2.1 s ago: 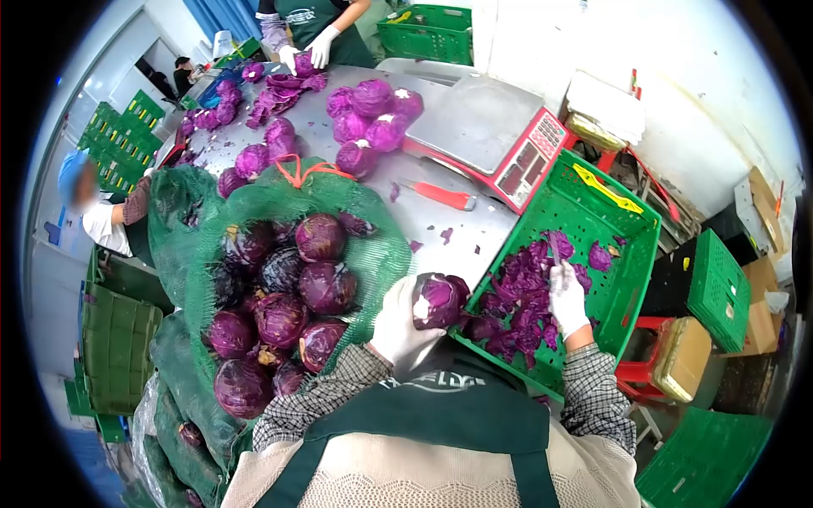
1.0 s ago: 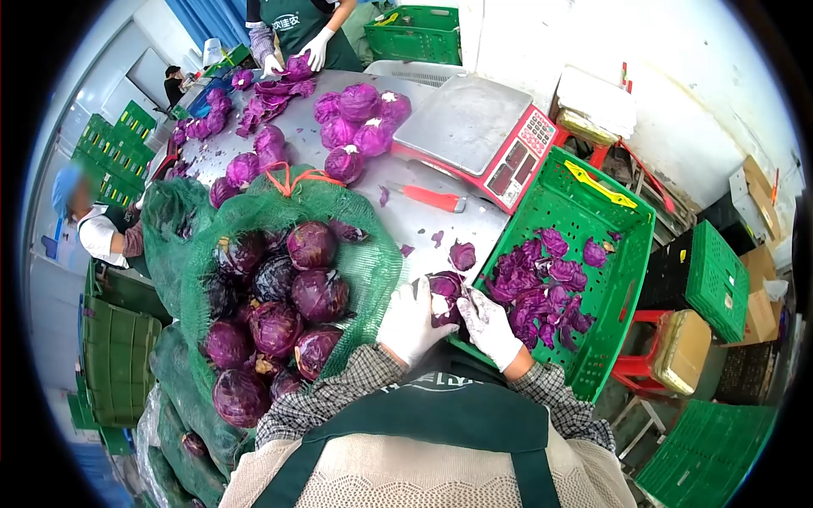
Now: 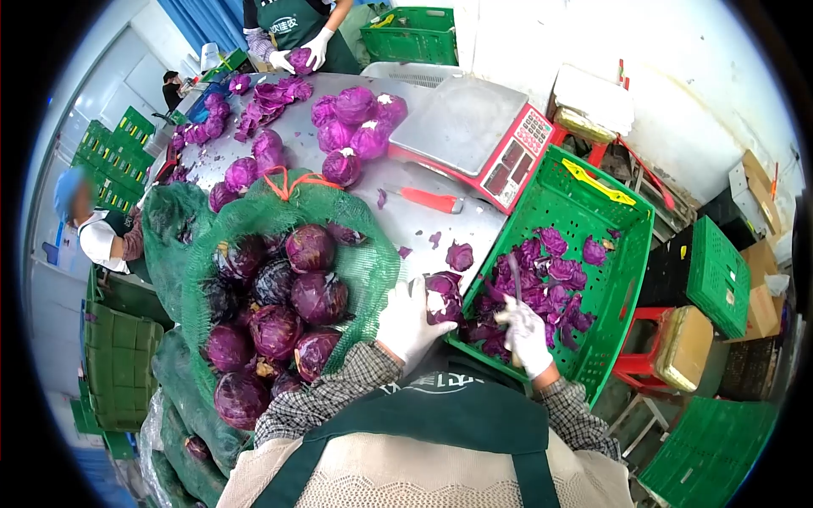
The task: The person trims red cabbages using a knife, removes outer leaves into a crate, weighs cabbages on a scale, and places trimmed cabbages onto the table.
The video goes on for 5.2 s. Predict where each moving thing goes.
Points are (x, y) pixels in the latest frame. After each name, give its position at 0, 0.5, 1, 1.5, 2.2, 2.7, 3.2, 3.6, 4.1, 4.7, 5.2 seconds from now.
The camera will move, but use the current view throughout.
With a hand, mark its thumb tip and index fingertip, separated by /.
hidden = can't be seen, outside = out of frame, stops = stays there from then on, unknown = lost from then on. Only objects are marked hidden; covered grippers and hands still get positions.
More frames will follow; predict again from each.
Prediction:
curved steel knife: (516, 282) (447, 270) (458, 272) (474, 264) (452, 276) (440, 274) (482, 289) (324, 325) (365, 408) (281, 419) (176, 411)
red cabbage: (441, 300) (442, 304) (434, 307) (445, 306) (424, 305) (430, 302) (421, 314) (409, 314) (425, 296) hidden hidden
left hand: (449, 326)/(418, 277) (453, 328)/(425, 279) (440, 338)/(416, 286) (447, 333)/(429, 281) (419, 334)/(415, 262) (440, 330)/(417, 273) (413, 323)/(406, 284) (426, 319)/(402, 270) (433, 314)/(399, 268) (432, 317)/(402, 266) (432, 308)/(397, 264)
right hand: (505, 310)/(501, 301) (459, 294)/(463, 287) (445, 312)/(455, 287) (477, 287)/(478, 283) (439, 295)/(441, 289) (446, 297)/(445, 277) (489, 287)/(492, 284) (441, 361)/(409, 278) (467, 363)/(446, 298) (436, 378)/(405, 313) (359, 423)/(296, 362)

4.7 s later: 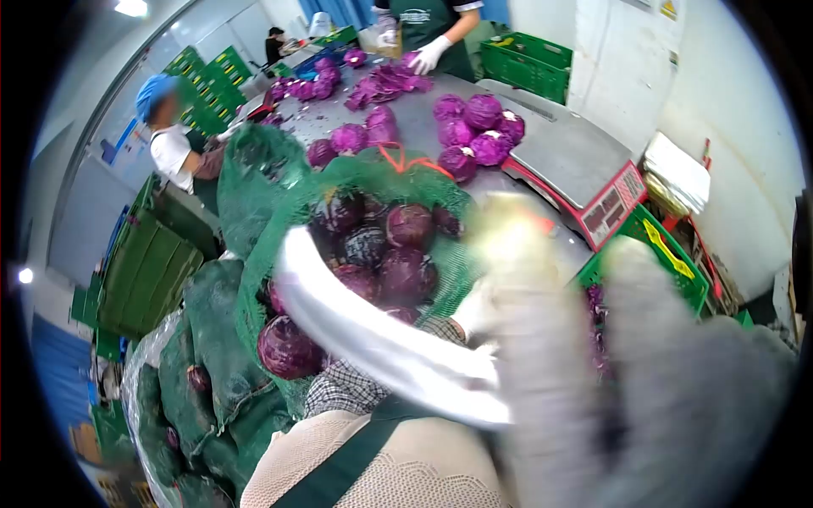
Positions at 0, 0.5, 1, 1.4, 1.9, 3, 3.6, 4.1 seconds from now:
curved steel knife: (406, 362) (335, 308) (550, 289) (537, 290) (592, 282) (607, 292) (653, 273) (614, 262)
red cabbage: hidden hidden (509, 296) (511, 296) (505, 287) (565, 292) (545, 321) (581, 186)
left hand: (523, 318)/(505, 266) (520, 312)/(496, 264) (524, 296)/(493, 262) (521, 294)/(493, 264) (490, 266)/(503, 266) (550, 269)/(563, 265) (531, 300)/(556, 287) (583, 188)/(579, 166)
right hand: (580, 341)/(585, 276) (544, 357)/(537, 278) (536, 316)/(542, 297) (522, 311)/(527, 301) (569, 296)/(574, 289) (568, 322)/(604, 281) (630, 287)/(636, 280) (595, 286)/(596, 276)

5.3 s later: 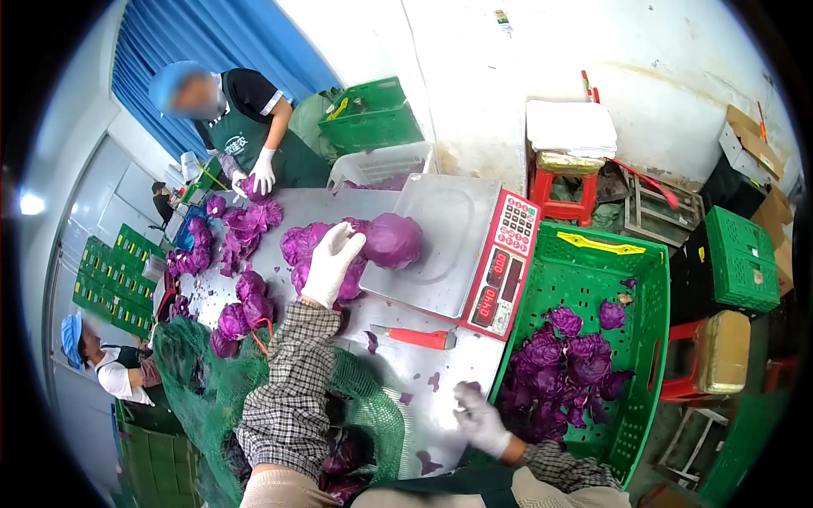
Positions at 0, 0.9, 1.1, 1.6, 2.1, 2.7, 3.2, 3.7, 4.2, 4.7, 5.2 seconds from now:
curved steel knife: hidden (448, 385) (447, 383) (456, 384) (436, 427) (405, 485) (367, 430) (462, 450) (459, 471) (460, 466) (460, 461)
red cabbage: (393, 241) (343, 229) (344, 210) (355, 199) (353, 202) stops
red cabbage: (333, 450) (333, 450) (333, 450) (333, 450) (333, 450) (333, 450) (343, 448) (411, 468) (428, 456) (429, 461) (435, 457)
left hand: (360, 238)/(347, 224) (301, 231)/(344, 214) (313, 208)/(338, 197) (365, 210)/(343, 185) (337, 158)/(331, 160) (161, 315)/(151, 302) (350, 461)/(313, 442) (430, 503)/(380, 456) (441, 487)/(398, 441) (442, 489)/(401, 448) (452, 490)/(402, 441)
right hand: (456, 412)/(456, 393) (444, 403)/(437, 393) (444, 404)/(436, 392) (447, 404)/(441, 402) (457, 413)/(455, 412) outside/(416, 507) (359, 435)/(363, 433) (451, 481)/(452, 468) (469, 489)/(472, 480) (458, 448)/(460, 440) (462, 483)/(461, 468)

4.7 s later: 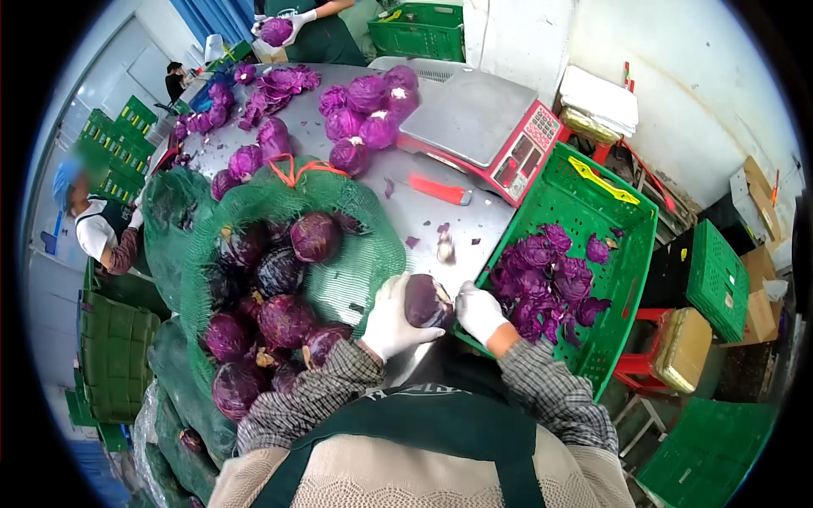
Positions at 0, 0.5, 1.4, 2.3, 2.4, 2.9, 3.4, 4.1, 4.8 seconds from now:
curved steel knife: (460, 310) (464, 299) hidden hidden (547, 257) (462, 281) (466, 275) (527, 278) (459, 283)
red cabbage: (427, 302) (435, 299) (438, 299) (438, 290) (429, 283) (439, 286) (440, 297) (444, 305) (447, 296)
left hand: (438, 334)/(408, 273) (447, 336)/(412, 266) (448, 328)/(412, 270) (449, 322)/(416, 263) (448, 310)/(399, 261) (458, 321)/(410, 257) (459, 331)/(414, 274) (458, 330)/(419, 278) (468, 319)/(432, 276)
right hand: (454, 301)/(457, 295) (463, 323)/(461, 313) (519, 268)/(512, 271) (494, 288)/(498, 284) (519, 282)/(521, 273) (467, 309)/(467, 285) (469, 301)/(478, 281) (532, 295)/(537, 277) (469, 304)/(475, 288)

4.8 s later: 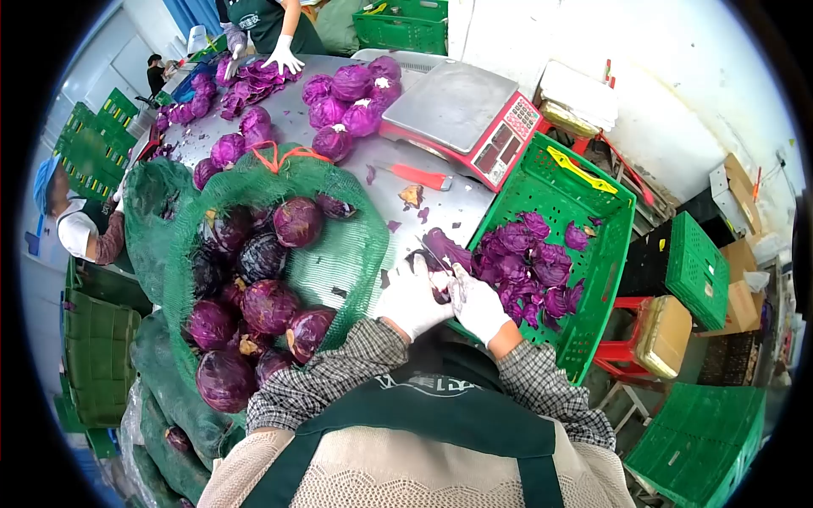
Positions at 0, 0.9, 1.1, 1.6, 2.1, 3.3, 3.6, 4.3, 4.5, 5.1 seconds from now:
curved steel knife: (441, 264) (432, 283) (439, 275) (452, 240) hidden (415, 274) (422, 268) (433, 253) (421, 262) (544, 261)
red cabbage: (429, 277) (430, 288) (434, 285) (404, 306) (399, 301) (419, 309) (420, 306) (421, 299) (425, 313) (424, 268)
left hand: (451, 297)/(415, 256) (436, 320)/(411, 258) (439, 317)/(414, 259) (406, 345)/(383, 280) (412, 318)/(378, 269) (425, 343)/(393, 266) unknown
right hand: (451, 285)/(456, 269) (448, 298)/(451, 267) (453, 288)/(455, 266) (432, 270)/(444, 255) (474, 273)/(485, 240) (418, 299)/(418, 279) (422, 294)/(422, 277) (433, 276)/(429, 260) (423, 281)/(416, 277) (536, 279)/(538, 272)

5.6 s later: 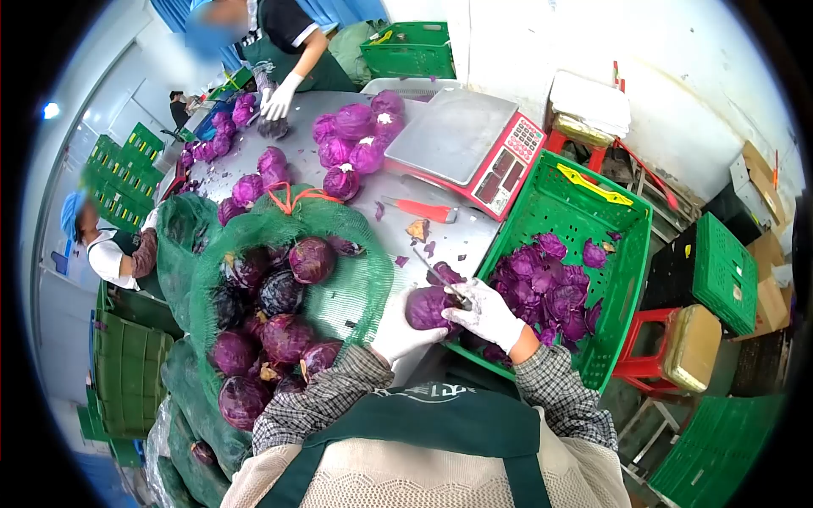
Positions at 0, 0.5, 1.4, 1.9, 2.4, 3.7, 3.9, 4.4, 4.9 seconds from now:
curved steel knife: (442, 281) (464, 276) (520, 269) (548, 265) (459, 274) (455, 286) (457, 258) (460, 187) (460, 125)
red cabbage: (431, 310) (429, 313) (420, 305) (418, 320) (427, 308) (388, 232) (393, 207) (430, 137) (436, 151)
left hand: (445, 333)/(422, 291) (442, 336)/(416, 292) (432, 328)/(403, 287) (411, 332)/(416, 291) (429, 335)/(427, 277) (363, 222)/(394, 222) (358, 192)/(406, 191) (412, 109)/(438, 136) (414, 121)/(443, 140)
right hand: (445, 314)/(449, 288) (466, 306)/(470, 300) (467, 320)/(482, 294) (531, 281)/(534, 276) (460, 299)/(460, 284) (440, 297)/(444, 284) (475, 285)/(481, 265) (436, 286)/(436, 270) (451, 155)/(462, 135)

